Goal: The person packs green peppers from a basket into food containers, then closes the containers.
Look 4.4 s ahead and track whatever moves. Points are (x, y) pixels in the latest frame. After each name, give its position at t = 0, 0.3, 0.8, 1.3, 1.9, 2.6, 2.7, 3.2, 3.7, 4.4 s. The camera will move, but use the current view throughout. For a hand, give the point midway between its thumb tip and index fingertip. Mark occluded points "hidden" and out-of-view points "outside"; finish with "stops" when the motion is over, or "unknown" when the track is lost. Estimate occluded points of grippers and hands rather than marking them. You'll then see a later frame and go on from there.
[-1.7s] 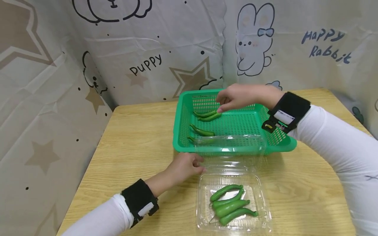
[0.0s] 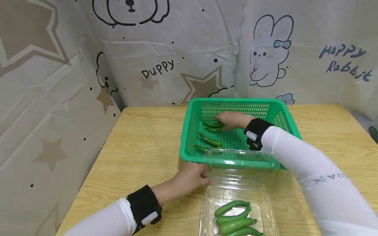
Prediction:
pair of green peppers: (214, 126) (216, 128) (217, 129) (220, 120) (228, 113) (235, 114) (236, 118) (239, 143) (237, 181) (237, 205)
right hand: (213, 127) (215, 130) (218, 130) (219, 122) (228, 115) (235, 117) (235, 120) (241, 143) (241, 178) (244, 202)

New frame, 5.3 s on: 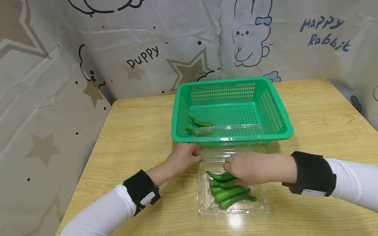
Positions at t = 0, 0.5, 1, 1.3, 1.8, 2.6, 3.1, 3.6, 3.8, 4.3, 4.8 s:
right hand: (228, 175) (226, 172) (225, 165) (223, 157) (217, 142) (213, 109) (210, 106) (204, 112) (203, 115) (200, 122) (198, 127)

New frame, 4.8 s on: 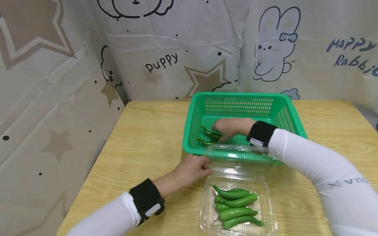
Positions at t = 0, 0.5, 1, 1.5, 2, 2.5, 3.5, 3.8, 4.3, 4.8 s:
pair of green peppers: (211, 139) (211, 139) (213, 139) (216, 138) (228, 126) (238, 110) (241, 155) (243, 187) (242, 207) (243, 215)
right hand: (210, 137) (209, 138) (212, 140) (215, 139) (226, 127) (236, 112) (240, 156) (246, 184) (246, 205) (239, 213)

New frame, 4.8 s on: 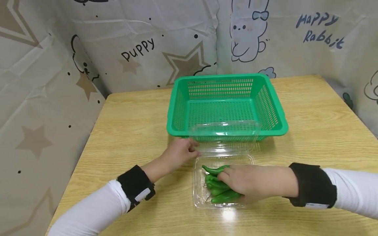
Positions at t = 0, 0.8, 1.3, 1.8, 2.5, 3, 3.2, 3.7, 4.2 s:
clear plastic clamshell container: (227, 169) (227, 169) (229, 172) (231, 177) (229, 182) (229, 181) (230, 181) (229, 177) (229, 177)
left hand: (196, 150) (197, 150) (198, 152) (194, 170) (190, 185) (201, 188) (201, 192) (198, 190) (199, 189)
right hand: (222, 188) (227, 145) (253, 131) (264, 153) (262, 194) (263, 197) (262, 198) (263, 187) (258, 192)

